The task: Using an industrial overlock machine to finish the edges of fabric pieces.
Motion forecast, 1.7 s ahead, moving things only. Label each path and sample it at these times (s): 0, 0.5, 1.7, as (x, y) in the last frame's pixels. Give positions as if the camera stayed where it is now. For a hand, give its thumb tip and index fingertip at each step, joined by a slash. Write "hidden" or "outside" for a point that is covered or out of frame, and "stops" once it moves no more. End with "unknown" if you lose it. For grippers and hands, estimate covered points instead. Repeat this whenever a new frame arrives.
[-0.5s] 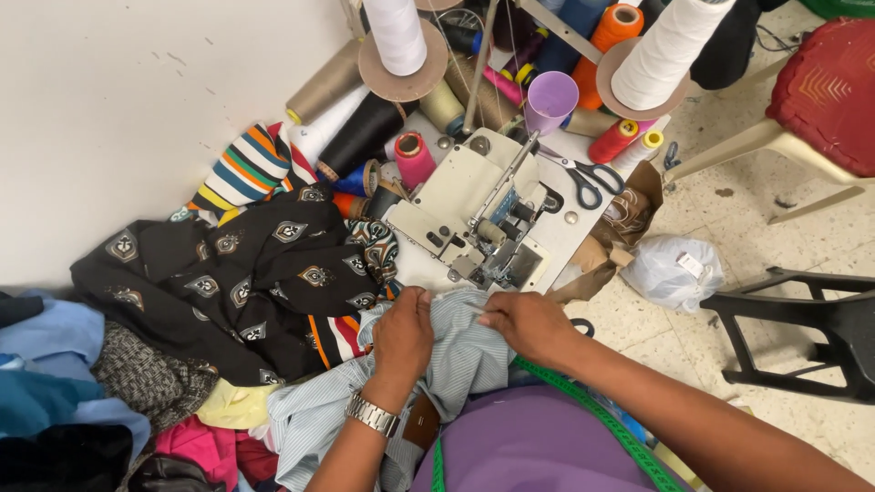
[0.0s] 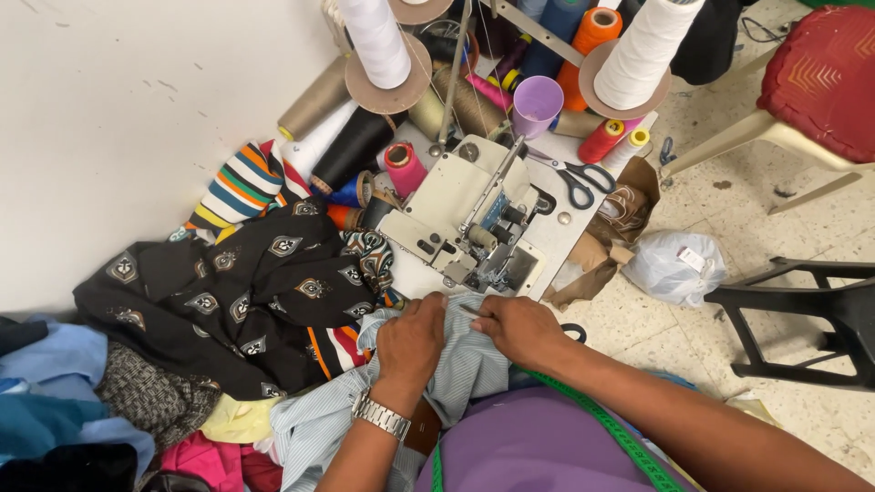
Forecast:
light blue striped garment: (465, 350) (455, 362) (426, 388)
left hand: (441, 304)/(440, 302) (434, 315)/(433, 316) (370, 399)/(379, 388)
right hand: (476, 323)/(482, 320) (456, 325)/(464, 324) (500, 388)/(502, 372)

